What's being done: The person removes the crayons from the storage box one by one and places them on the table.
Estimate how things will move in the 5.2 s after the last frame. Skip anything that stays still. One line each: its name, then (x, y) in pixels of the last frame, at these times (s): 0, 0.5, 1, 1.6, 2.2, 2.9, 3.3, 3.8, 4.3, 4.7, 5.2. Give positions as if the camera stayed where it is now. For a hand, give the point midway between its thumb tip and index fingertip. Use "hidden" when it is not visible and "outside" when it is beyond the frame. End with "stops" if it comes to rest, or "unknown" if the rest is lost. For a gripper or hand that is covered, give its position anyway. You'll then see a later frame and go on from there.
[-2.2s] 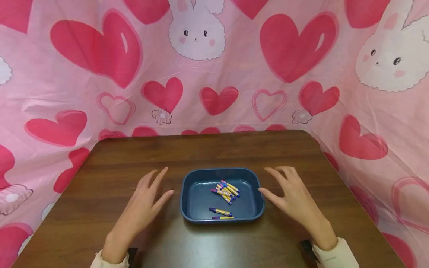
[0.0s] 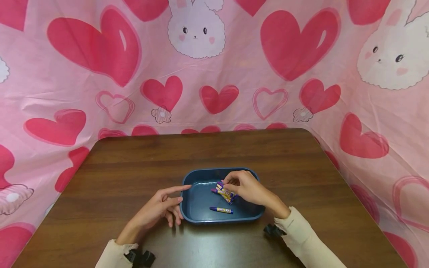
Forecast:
purple crayon: (227, 191) (232, 188) (244, 187) (267, 185) (274, 192) (274, 199) stops
right hand: (224, 188) (229, 186) (241, 184) (265, 179) (273, 189) (273, 195) (274, 196) (276, 197) (275, 198) (274, 188) (254, 186)

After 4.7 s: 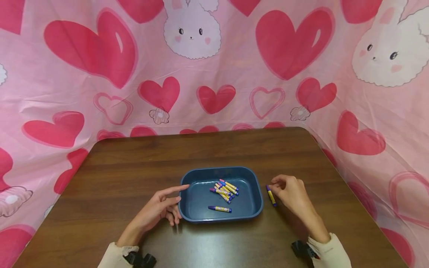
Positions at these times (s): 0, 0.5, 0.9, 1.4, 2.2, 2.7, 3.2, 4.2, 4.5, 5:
dark blue crayon: (220, 208) (220, 208) (220, 208) (218, 209) (218, 208) (219, 207) (220, 203) (228, 191) (234, 189) (248, 188)
right hand: (272, 187) (251, 185) (230, 192) (216, 211) (218, 212) (218, 210) (218, 206) (227, 195) (233, 195) (247, 190)

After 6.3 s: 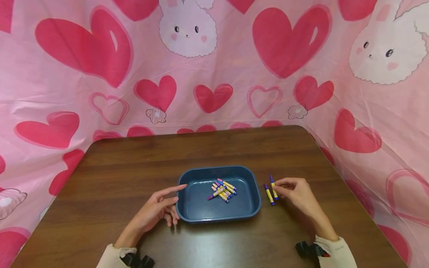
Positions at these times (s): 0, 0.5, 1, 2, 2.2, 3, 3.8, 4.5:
right hand: (275, 189) (274, 193) (273, 195) (275, 196) (276, 196) (271, 183) (217, 195) (219, 194)

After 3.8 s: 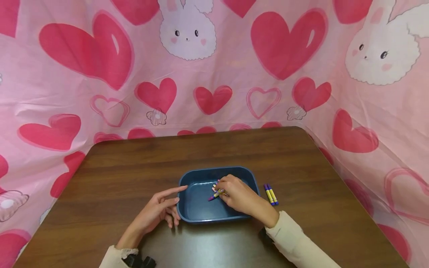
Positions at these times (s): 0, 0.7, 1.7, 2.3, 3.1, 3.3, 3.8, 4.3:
magenta crayon: (217, 194) (218, 193) (218, 188) (224, 182) (246, 179) (251, 178) (269, 176) (279, 178)
right hand: (217, 196) (220, 195) (218, 190) (225, 186) (248, 183) (252, 182) (272, 179) (281, 181)

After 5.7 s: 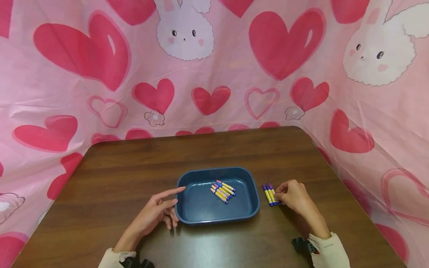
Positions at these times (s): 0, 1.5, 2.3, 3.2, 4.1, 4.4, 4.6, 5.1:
right hand: (277, 198) (277, 190) (243, 178) (225, 187) (224, 188) (223, 187) (222, 186) (220, 182)

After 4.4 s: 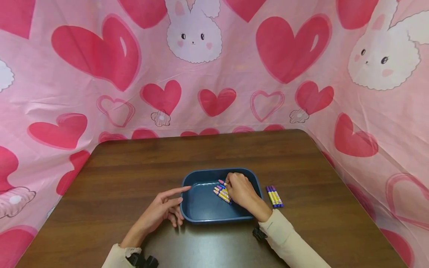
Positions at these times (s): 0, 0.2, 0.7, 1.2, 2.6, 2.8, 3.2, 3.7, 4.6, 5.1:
pink crayon: (227, 185) (226, 184) (227, 179) (232, 181) (267, 178) (272, 177) (278, 182) (281, 189) (280, 194) (280, 194)
right hand: (227, 187) (226, 186) (225, 182) (231, 183) (269, 180) (273, 179) (280, 183) (282, 189) (283, 195) (283, 194)

